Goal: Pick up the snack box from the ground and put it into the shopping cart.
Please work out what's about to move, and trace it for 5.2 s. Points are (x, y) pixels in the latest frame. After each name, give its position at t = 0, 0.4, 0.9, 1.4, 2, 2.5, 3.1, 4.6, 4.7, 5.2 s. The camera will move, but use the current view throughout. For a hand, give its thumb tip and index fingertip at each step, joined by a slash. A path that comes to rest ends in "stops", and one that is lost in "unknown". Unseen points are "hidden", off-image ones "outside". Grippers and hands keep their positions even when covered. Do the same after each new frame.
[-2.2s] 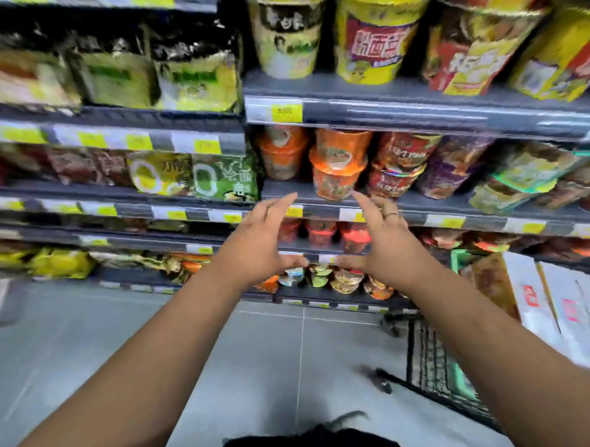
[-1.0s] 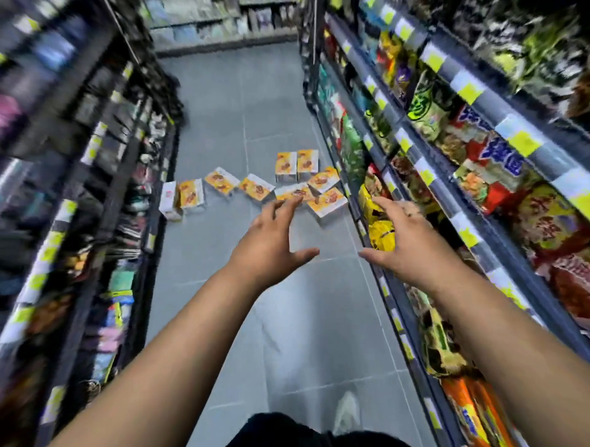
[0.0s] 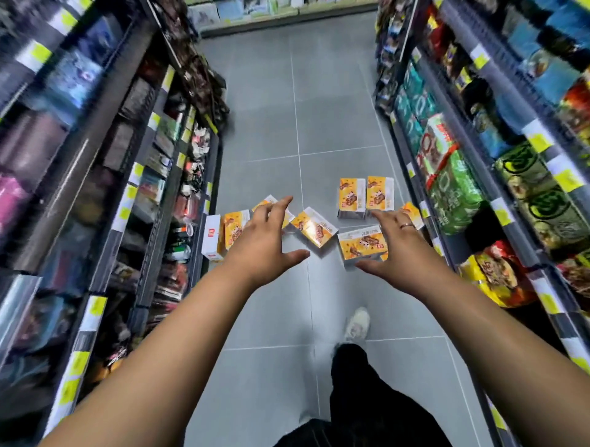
yellow and white snack box: (314, 229) (314, 229) (314, 229) (314, 229) (313, 227) (316, 209) (342, 132) outside hidden hidden
left hand: (307, 249)/(287, 193) (309, 149)/(296, 113) (304, 140)/(309, 119) (308, 185)/(316, 167) (304, 225)/(314, 208) (308, 205)/(319, 188) (331, 128)/(351, 100) unknown
right hand: (355, 261)/(369, 208) (341, 163)/(351, 128) (326, 146)/(349, 132) (316, 195)/(336, 190) (314, 232)/(333, 224) (318, 215)/(337, 207) (346, 145)/(378, 129) unknown

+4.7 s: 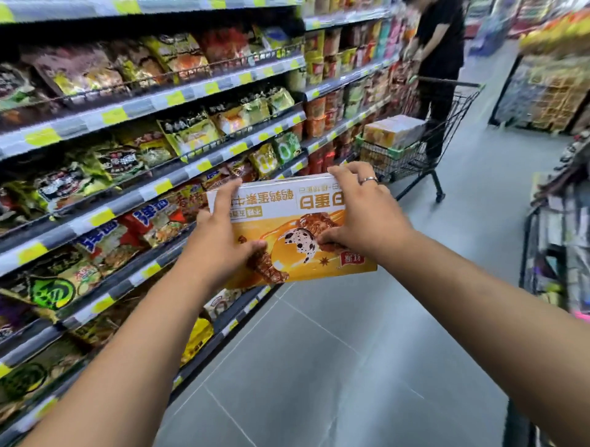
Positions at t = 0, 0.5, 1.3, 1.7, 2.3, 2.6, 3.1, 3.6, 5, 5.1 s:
yellow and white snack box: (293, 229) (374, 152) (402, 97) (397, 89) (402, 83) (412, 84) (414, 84) (415, 91) (429, 85) (429, 85)
left hand: (271, 235)/(245, 174) (354, 158)/(347, 115) (388, 103)/(384, 77) (386, 94)/(384, 75) (392, 90)/(394, 75) (402, 92)/(403, 79) (407, 93)/(409, 81) (409, 98)/(408, 93) (460, 110)/(473, 101) (466, 113)/(481, 104)
right hand: (320, 234)/(337, 166) (389, 162)/(409, 117) (410, 104)/(423, 79) (404, 95)/(416, 77) (408, 89)/(418, 77) (418, 90)/(425, 80) (422, 93)/(427, 86) (424, 101)/(427, 97) (466, 111)/(486, 105) (471, 114)/(494, 109)

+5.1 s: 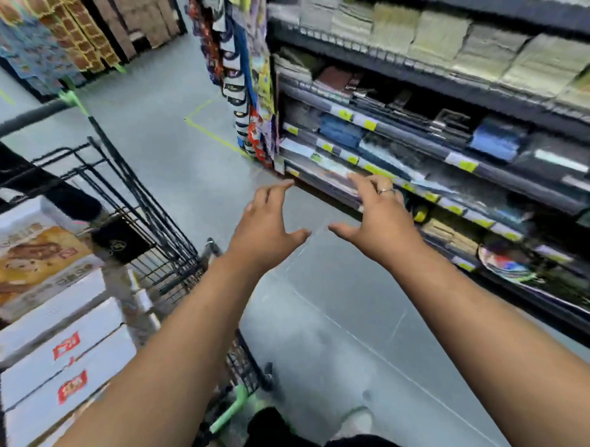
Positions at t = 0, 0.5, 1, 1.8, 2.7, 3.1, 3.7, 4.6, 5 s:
left hand: (310, 229)/(291, 179) outside outside unknown
right hand: (329, 223)/(349, 172) outside outside unknown

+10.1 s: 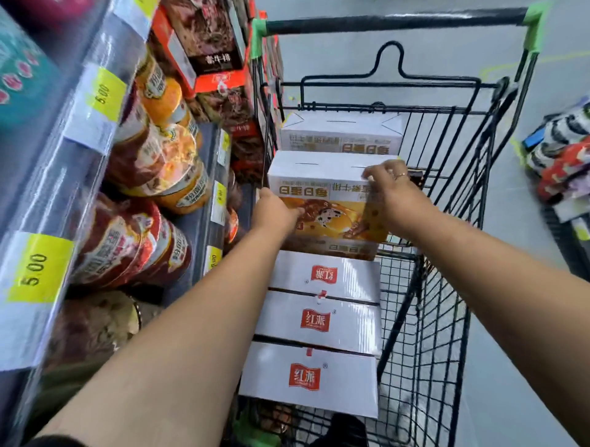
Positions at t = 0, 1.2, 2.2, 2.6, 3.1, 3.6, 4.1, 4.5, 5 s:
yellow and white snack box: (329, 198) (360, 218) stops
left hand: (301, 209)/(274, 194) outside unknown

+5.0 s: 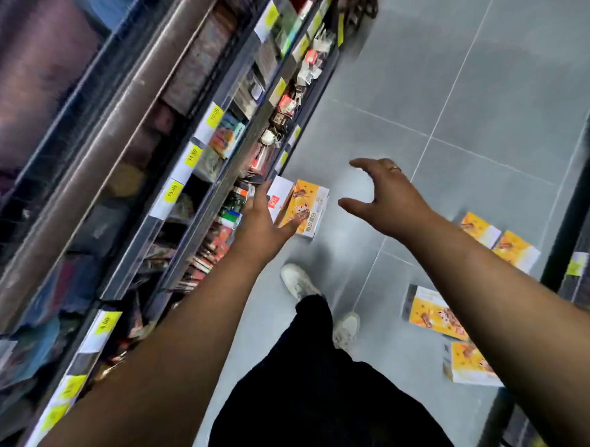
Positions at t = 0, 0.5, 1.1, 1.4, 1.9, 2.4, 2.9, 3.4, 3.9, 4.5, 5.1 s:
yellow and white snack box: (305, 208) (305, 208) (303, 209) (303, 208) (319, 183) (305, 123) (158, 116) outside hidden hidden hidden
left hand: (302, 219)/(270, 184) (302, 202)/(279, 190) (307, 215)/(283, 212) (310, 214)/(286, 214) (326, 196)/(298, 184) (307, 137)/(262, 117) (159, 145)/(14, 137) unknown
right hand: (339, 202)/(350, 162) (321, 181)/(327, 155) (315, 208)/(306, 184) (319, 209)/(308, 183) (338, 187)/(334, 152) (334, 127)/(327, 58) (209, 111)/outside unknown

